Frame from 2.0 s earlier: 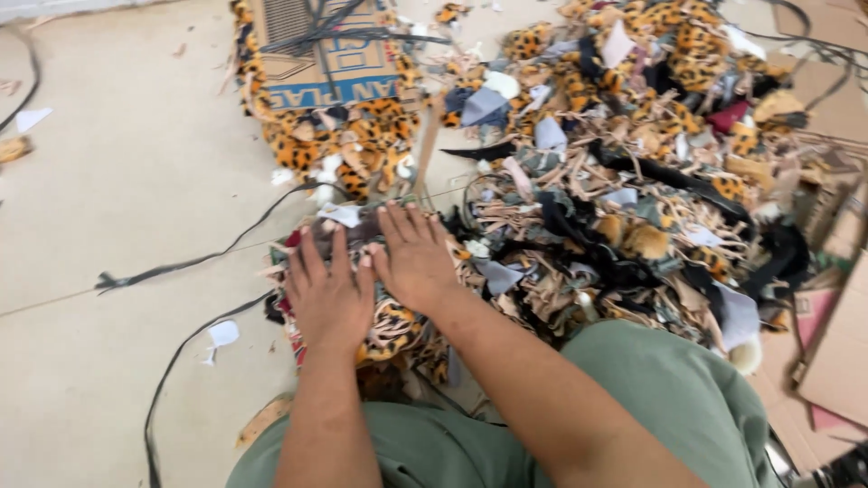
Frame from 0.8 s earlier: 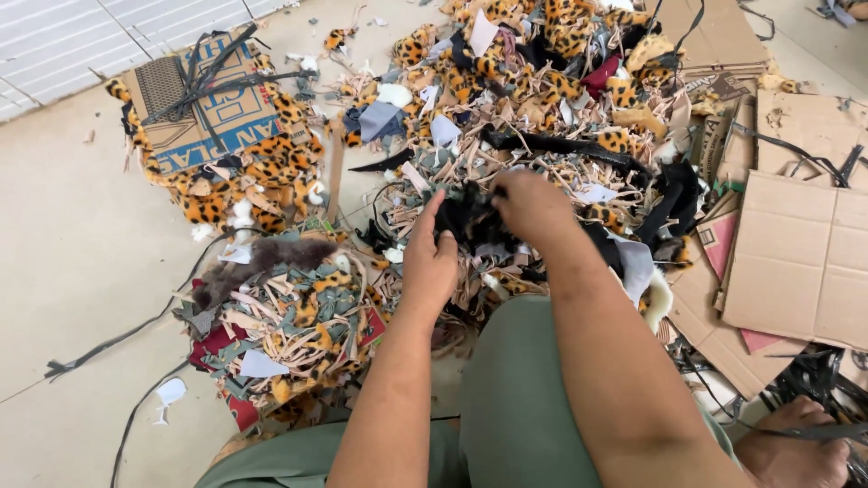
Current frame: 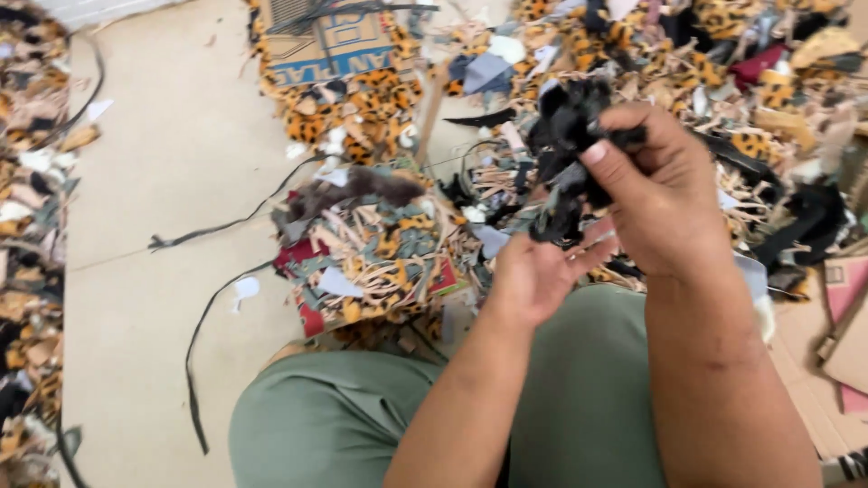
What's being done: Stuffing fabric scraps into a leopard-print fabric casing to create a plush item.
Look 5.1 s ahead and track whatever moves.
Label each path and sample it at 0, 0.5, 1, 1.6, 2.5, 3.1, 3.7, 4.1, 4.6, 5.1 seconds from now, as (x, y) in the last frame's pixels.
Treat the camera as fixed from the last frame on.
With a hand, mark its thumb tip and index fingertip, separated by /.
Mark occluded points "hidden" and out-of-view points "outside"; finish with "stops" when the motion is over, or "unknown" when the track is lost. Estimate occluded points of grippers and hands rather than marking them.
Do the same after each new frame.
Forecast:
bunch of black and gray fabric scraps: (570, 156) (339, 239) (353, 234) (368, 229) stops
small leopard-print scrap: hidden hidden hidden hidden hidden hidden (773, 212) (614, 181) (420, 271) (392, 288)
left hand: (554, 213)/(573, 186) (294, 267)/(269, 239) (340, 222)/(333, 198) (351, 222)/(332, 199) (776, 207)/(740, 184) (666, 211)/(659, 167) (702, 217)/(728, 206) (626, 226)/(607, 194) (393, 266)/(420, 254) (374, 287)/(375, 281)
right hand: (591, 150)/(597, 131) (386, 223)/(384, 213) (349, 233)/(339, 202) (366, 235)/(356, 207) (743, 224)/(764, 205) (791, 241)/(812, 219) (802, 186)/(783, 187) (609, 202)/(610, 180) (429, 260)/(415, 239) (404, 281)/(401, 271)

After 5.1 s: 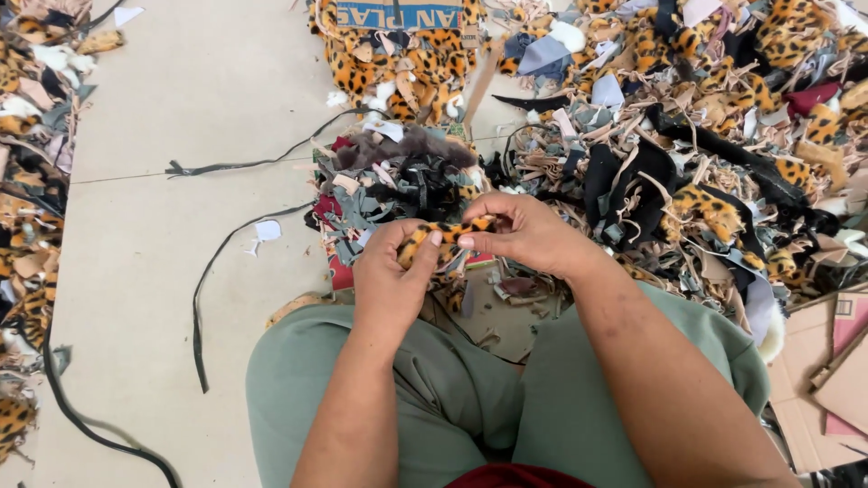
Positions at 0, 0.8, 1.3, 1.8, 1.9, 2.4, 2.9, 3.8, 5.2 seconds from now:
narrow leopard-print strip: (705, 210) (705, 210) (705, 210) (731, 186) (761, 178) (623, 161) (408, 117) (416, 146) (416, 146)
left hand: (434, 236)/(431, 231) (410, 238)/(389, 245) (563, 247)/(566, 239) (744, 207)/(735, 224) (758, 197)/(765, 214) (593, 149)/(597, 130) (372, 117)/(369, 101) (405, 170)/(400, 149) (806, 279)/(797, 265)
right hand: (464, 235)/(459, 225) (468, 235)/(484, 223) (621, 189)/(605, 182) (752, 191)/(756, 181) (779, 186)/(782, 170) (664, 185)/(657, 158) (459, 116)/(448, 105) (417, 181)/(413, 148) (838, 256)/(849, 249)

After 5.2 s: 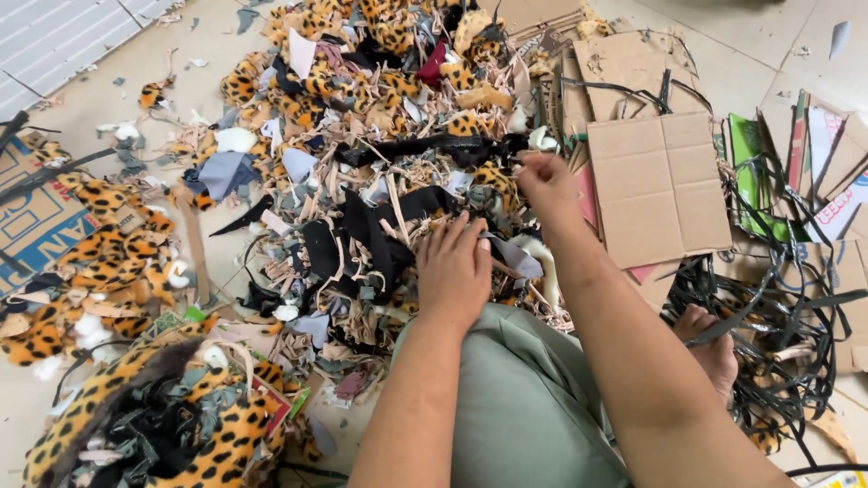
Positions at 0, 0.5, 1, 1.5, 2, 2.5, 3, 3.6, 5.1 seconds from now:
long leopard-print strip: (499, 187) (523, 115) (392, 234) (418, 208) (317, 255) outside (94, 466) (110, 429) (127, 409)
left hand: (483, 239)/(482, 221) (460, 226)/(463, 201) (320, 266)/(336, 255) (364, 227)/(356, 224) (189, 292)/(203, 252) outside outside outside (94, 428)/(38, 399)
right hand: (515, 178)/(520, 165) (538, 104)/(533, 96) (435, 189)/(427, 188) (429, 205)/(393, 193) (381, 242)/(391, 246) (93, 458)/(98, 452) (153, 382)/(141, 376) (177, 350)/(166, 338) (187, 363)/(160, 328)

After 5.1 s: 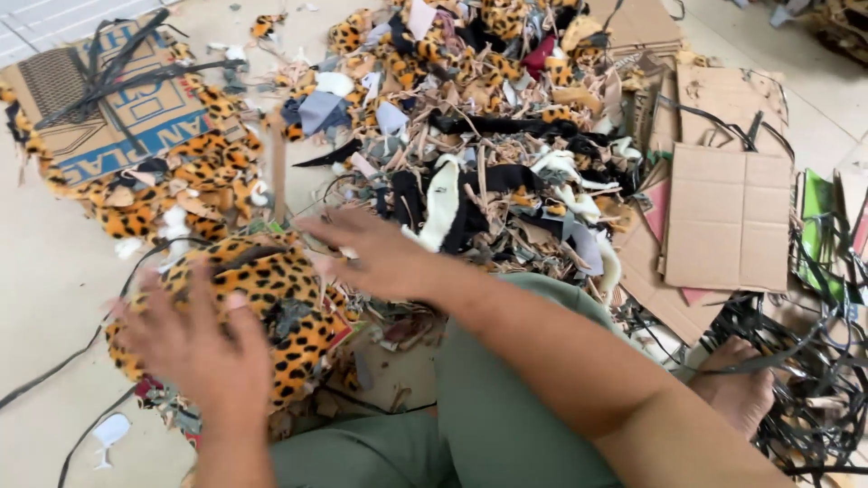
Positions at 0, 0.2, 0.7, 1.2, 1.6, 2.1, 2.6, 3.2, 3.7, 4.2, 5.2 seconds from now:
white fur scrap: (439, 203) (439, 203) (443, 179) (316, 254) (205, 357) (207, 350) (232, 343) stops
short leopard-print patch: hidden hidden hidden hidden hidden hidden hidden hidden hidden (698, 135) outside
left hand: (236, 297)/(198, 258) (392, 256)/(393, 227) (472, 214)/(430, 184) (321, 272)/(328, 266) (144, 394)/(146, 386) (120, 398)/(85, 402) (188, 334)/(170, 305) (217, 339)/(161, 304) (513, 240)/(522, 219) (575, 195)/(581, 192) (226, 391)/(226, 379)
right hand: (325, 260)/(297, 227) (445, 183)/(437, 170) (448, 169)/(451, 172) (346, 269)/(339, 259) (238, 356)/(238, 346) (234, 338)/(238, 322) (224, 356)/(190, 320) (289, 316)/(254, 268) (626, 214)/(641, 206) (659, 144)/(670, 148) (284, 363)/(280, 345)

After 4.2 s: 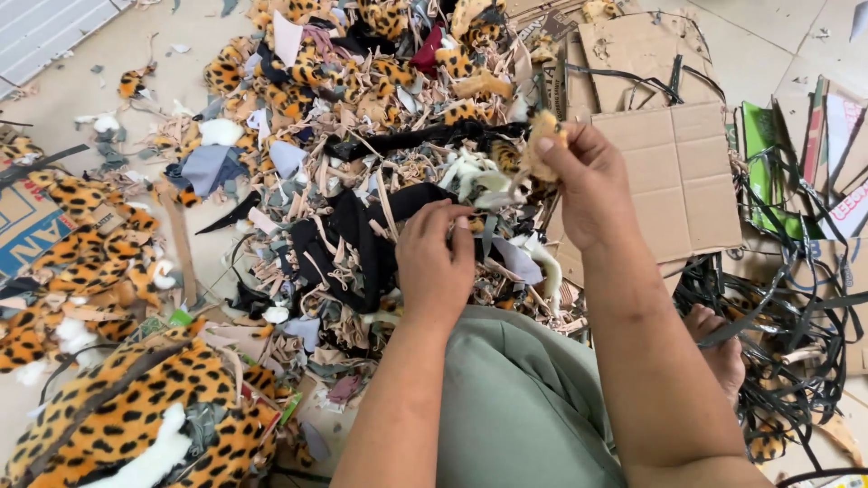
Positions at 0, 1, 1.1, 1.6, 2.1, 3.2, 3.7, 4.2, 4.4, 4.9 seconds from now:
short leopard-print patch: (542, 149) outside outside outside outside stops
left hand: (461, 218)/(471, 211) outside outside outside outside outside outside (90, 485)/(56, 458) (95, 480)/(63, 453) (221, 378)/(180, 338)
right hand: (538, 141)/(552, 141) outside/(150, 483) outside outside outside outside outside outside/(61, 472) outside/(63, 467) (288, 352)/(251, 277)

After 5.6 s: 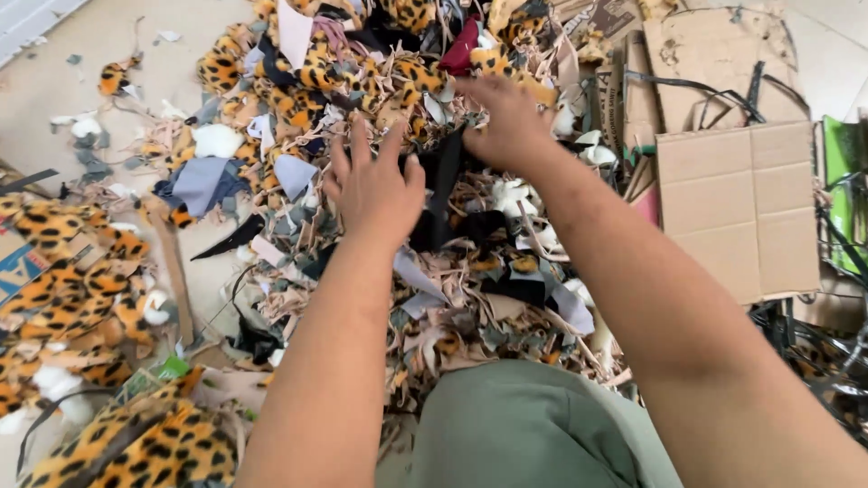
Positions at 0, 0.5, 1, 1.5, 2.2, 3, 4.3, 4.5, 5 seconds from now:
bunch of leopard-print and maroon scraps: (441, 84) (409, 98) (471, 161) (452, 278) (432, 287) stops
wide leopard-print patch: hidden hidden hidden hidden (497, 276) outside outside outside outside
left hand: (413, 162)/(402, 127) (402, 140)/(396, 123) (469, 270)/(450, 232) (451, 391)/(434, 339) (423, 395)/(446, 357) outside outside outside outside
right hand: (457, 143)/(448, 92) (440, 139)/(413, 108) (505, 244)/(498, 200) (529, 301)/(496, 270) (516, 228)/(515, 231) outside outside/(162, 477) outside/(170, 446) outside

